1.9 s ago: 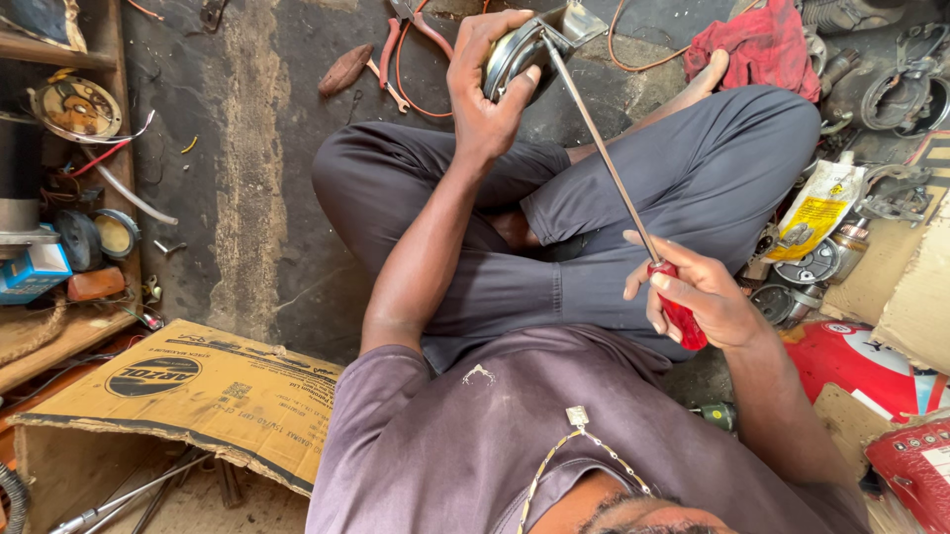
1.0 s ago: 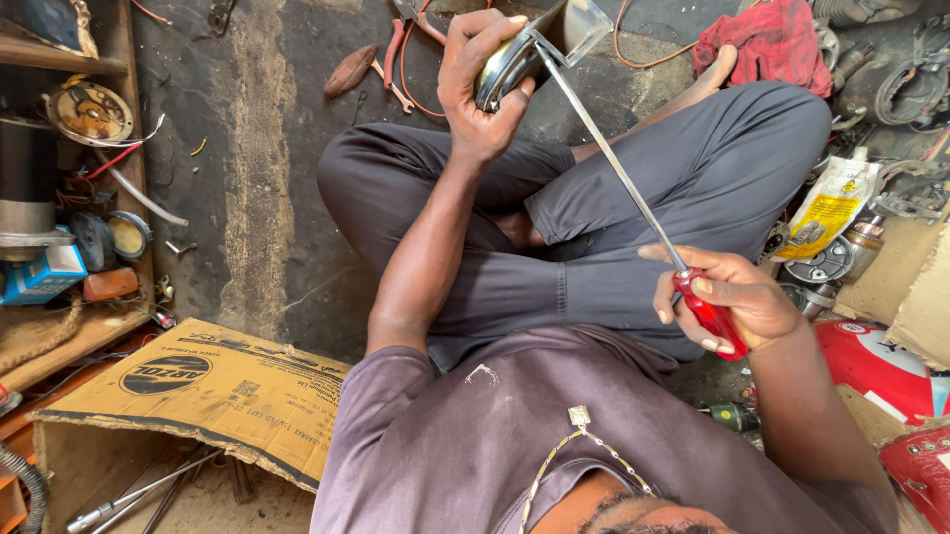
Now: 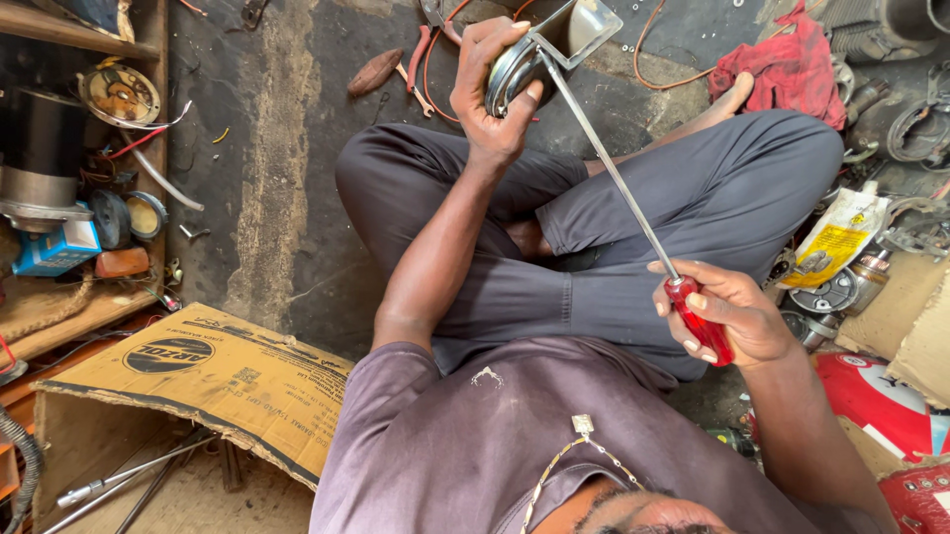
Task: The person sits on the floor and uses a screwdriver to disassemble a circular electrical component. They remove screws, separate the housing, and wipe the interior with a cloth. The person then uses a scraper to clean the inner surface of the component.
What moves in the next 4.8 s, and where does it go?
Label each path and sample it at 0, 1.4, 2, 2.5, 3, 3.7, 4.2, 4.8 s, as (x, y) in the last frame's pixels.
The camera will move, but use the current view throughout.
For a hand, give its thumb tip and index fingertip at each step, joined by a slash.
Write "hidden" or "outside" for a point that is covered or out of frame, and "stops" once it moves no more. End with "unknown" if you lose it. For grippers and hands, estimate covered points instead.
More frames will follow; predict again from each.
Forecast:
red-handled screwdriver: (643, 223) (686, 215) (688, 219) (690, 208) (691, 201) (699, 197) (702, 198) (706, 208)
round metal horn body with bracket: (511, 76) (519, 73) (519, 69) (518, 65) (519, 69) (526, 77) (530, 82) (564, 107)
black horn trumpet housing: (568, 40) (569, 46) (574, 41) (573, 38) (574, 44) (580, 51) (586, 55) (616, 82)
left hand: (533, 87)/(519, 31) (541, 78)/(531, 32) (542, 75)/(533, 28) (542, 71)/(531, 23) (539, 80)/(532, 27) (544, 84)/(540, 36) (547, 88)/(544, 38) (572, 123)/(582, 68)
right hand: (698, 296)/(656, 267) (763, 286)/(720, 252) (770, 285)/(704, 269) (758, 277)/(726, 241) (758, 255)/(719, 262) (757, 275)/(746, 253) (749, 269)/(747, 244) (722, 255)/(733, 248)

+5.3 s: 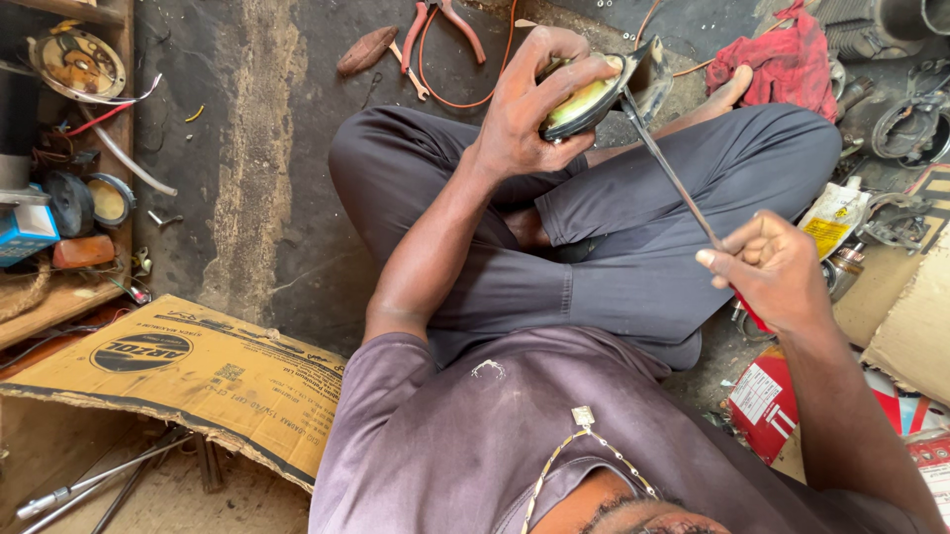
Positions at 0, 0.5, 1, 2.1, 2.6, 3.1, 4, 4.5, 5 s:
red-handled screwdriver: (699, 218) (698, 220) (699, 225) (582, 325) (601, 320) stops
round metal horn body with bracket: (583, 104) (584, 108) (589, 105) (565, 74) (598, 102) (557, 67) (525, 58) (515, 55) (525, 40)
black horn trumpet housing: (638, 82) (642, 85) (646, 85) (633, 62) (644, 111) (590, 69) (548, 53) (534, 40) (549, 30)
left hand: (586, 123)/(607, 64) (588, 129)/(609, 69) (590, 131)/(614, 66) (593, 90)/(594, 32) (619, 98)/(624, 59) (588, 28)/(572, 20) (535, 20)/(527, 18) (514, 10)/(518, 13) (528, 21)/(529, 3)
right hand: (710, 254)/(723, 247) (702, 250)/(717, 245) (703, 256)/(720, 252) (602, 334)/(605, 326) (732, 9)/(665, 23) outside/(572, 2) outside (589, 10)/outside outside

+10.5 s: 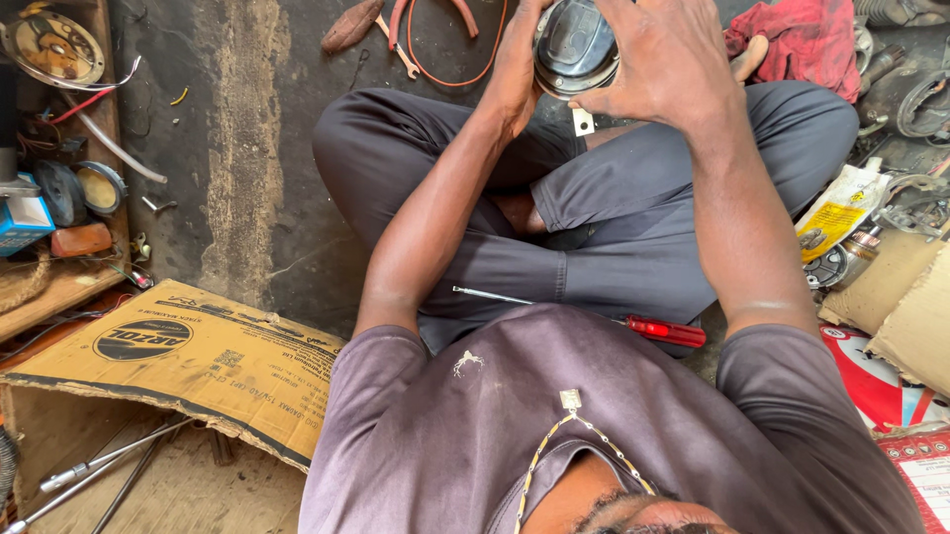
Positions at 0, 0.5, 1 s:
round metal horn body with bracket: (573, 59) (573, 56) (543, 33)
black horn trumpet housing: (579, 36) (579, 34) (667, 1)
left hand: (529, 0)/outside outside outside

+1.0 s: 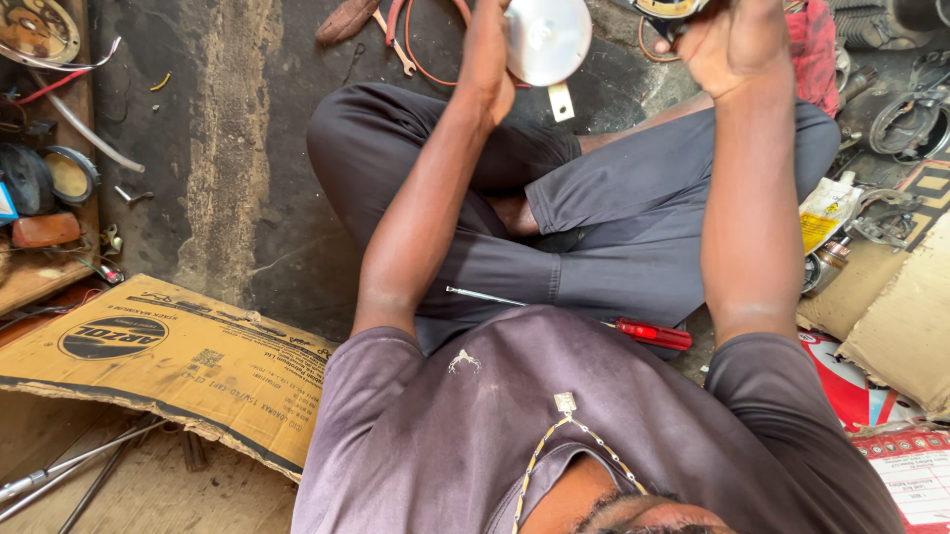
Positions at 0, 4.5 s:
round metal horn body with bracket: (545, 36) (504, 50)
black horn trumpet housing: (671, 9) (589, 47)
thin metal diaphragm disc: (545, 36) (550, 9)
left hand: outside (511, 32)/(500, 5)

